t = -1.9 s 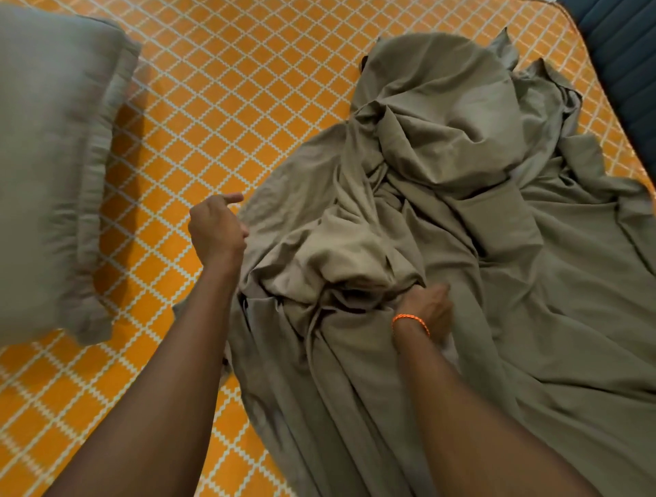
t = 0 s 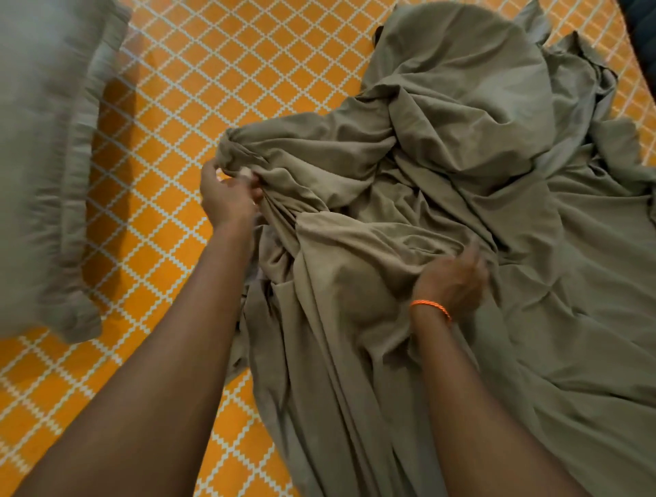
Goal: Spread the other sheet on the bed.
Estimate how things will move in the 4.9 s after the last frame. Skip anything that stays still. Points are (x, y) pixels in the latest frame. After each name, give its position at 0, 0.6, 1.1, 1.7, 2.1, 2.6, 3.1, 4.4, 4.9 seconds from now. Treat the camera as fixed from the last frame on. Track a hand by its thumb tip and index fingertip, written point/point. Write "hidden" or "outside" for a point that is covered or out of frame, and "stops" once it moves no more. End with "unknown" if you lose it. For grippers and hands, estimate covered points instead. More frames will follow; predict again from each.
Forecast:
olive-grey bed sheet: (451, 236) (451, 239) (479, 251) (501, 265) (505, 263) (496, 265) (527, 270) (476, 336) (505, 418)
left hand: (246, 169)/(233, 165) (282, 208)/(294, 240) (249, 168)/(252, 193) (118, 113)/(134, 131) (264, 224)/(274, 243) (279, 215)/(284, 239) (203, 192)/(210, 193) (273, 425)/(273, 417) outside
right hand: (455, 261)/(477, 239) (353, 262)/(346, 262) (419, 262)/(416, 277) (557, 336)/(533, 339) (428, 272)/(431, 250) (406, 286)/(397, 265) (521, 320)/(532, 290) outside outside

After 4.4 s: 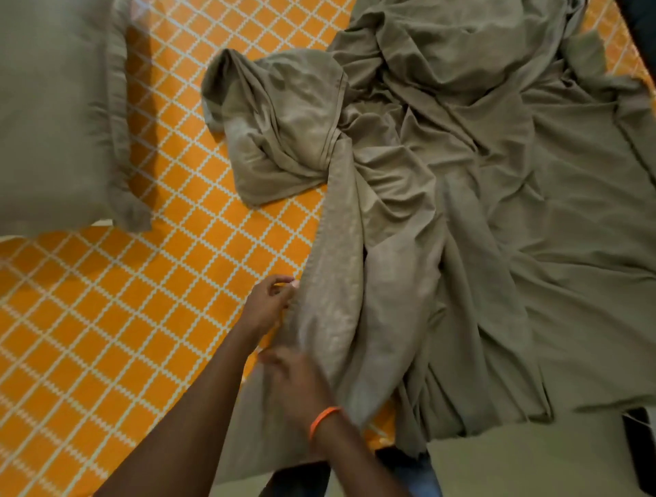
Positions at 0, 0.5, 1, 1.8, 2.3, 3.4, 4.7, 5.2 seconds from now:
olive-grey bed sheet: (456, 195) (479, 245) (451, 305) (386, 330) (531, 306) (638, 184) (622, 138) (613, 138)
left hand: (298, 284)/(297, 283) (363, 357)/(353, 345) (260, 394)/(250, 395) (226, 460)/(210, 427) (516, 458)/(530, 442) outside (625, 150)/(613, 158) (600, 139)/(592, 142)
right hand: (230, 359)/(215, 351) (369, 375)/(372, 379) (335, 440)/(354, 409) (317, 461)/(312, 441) (584, 462)/(575, 452) outside outside outside

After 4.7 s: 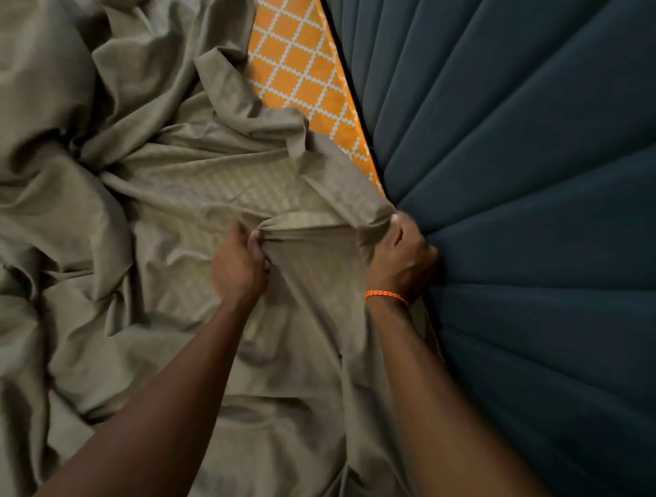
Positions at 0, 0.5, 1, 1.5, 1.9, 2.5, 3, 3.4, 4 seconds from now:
olive-grey bed sheet: (164, 246) (152, 246) (169, 242) (176, 221) (198, 272) (187, 303) (221, 328) (244, 340) (269, 436)
left hand: (255, 230)/(251, 240) (215, 219)/(214, 223) (302, 234)/(273, 201) (279, 193)/(268, 160) (369, 333)/(366, 292) (371, 345)/(369, 305) (392, 433)/(384, 387) (405, 423)/(403, 379) outside
right hand: (403, 218)/(400, 210) (400, 198)/(401, 194) (333, 246)/(355, 216) (343, 191)/(358, 159) (368, 288)/(408, 262) (393, 308)/(405, 282) (394, 372)/(436, 347) (410, 337)/(433, 322) outside/(495, 467)

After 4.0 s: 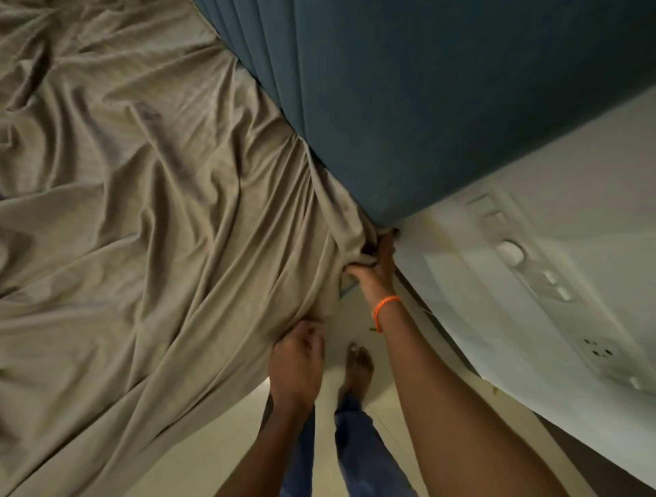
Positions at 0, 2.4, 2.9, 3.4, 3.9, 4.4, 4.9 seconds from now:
olive-grey bed sheet: (144, 236) hidden hidden (140, 252) (121, 226) (113, 224) (79, 224)

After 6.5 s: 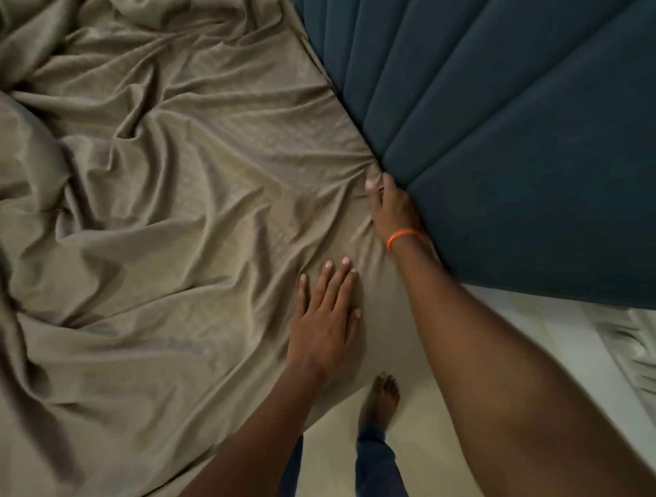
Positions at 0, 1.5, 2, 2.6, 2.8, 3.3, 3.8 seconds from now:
olive-grey bed sheet: (169, 220) (206, 264) (145, 254) (93, 340) (74, 377) (34, 432) outside
left hand: (355, 307)/(349, 268) (385, 347)/(399, 296) (257, 356)/(250, 347) (230, 393)/(235, 387) (113, 482)/(87, 482) outside outside
right hand: (371, 186)/(382, 186) (439, 274)/(415, 271) (285, 343)/(300, 303) (273, 359)/(295, 308) (261, 446)/(307, 417) (163, 490)/(169, 481) outside

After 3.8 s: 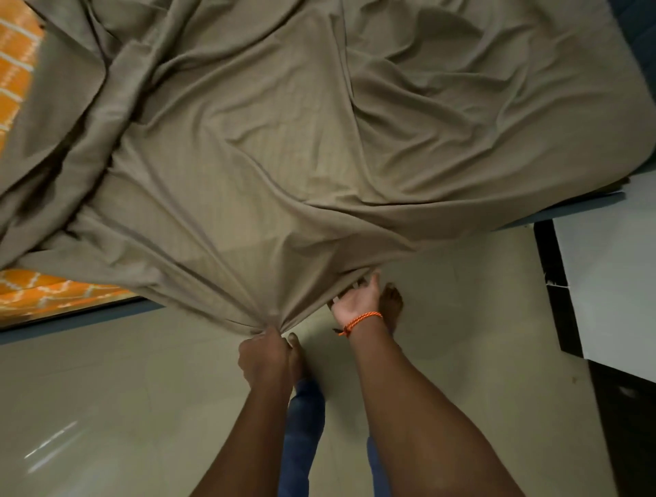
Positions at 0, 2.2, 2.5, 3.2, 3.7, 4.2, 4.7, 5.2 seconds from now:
olive-grey bed sheet: (297, 143) hidden (322, 115) (249, 146) (176, 121) (69, 140) outside (71, 184)

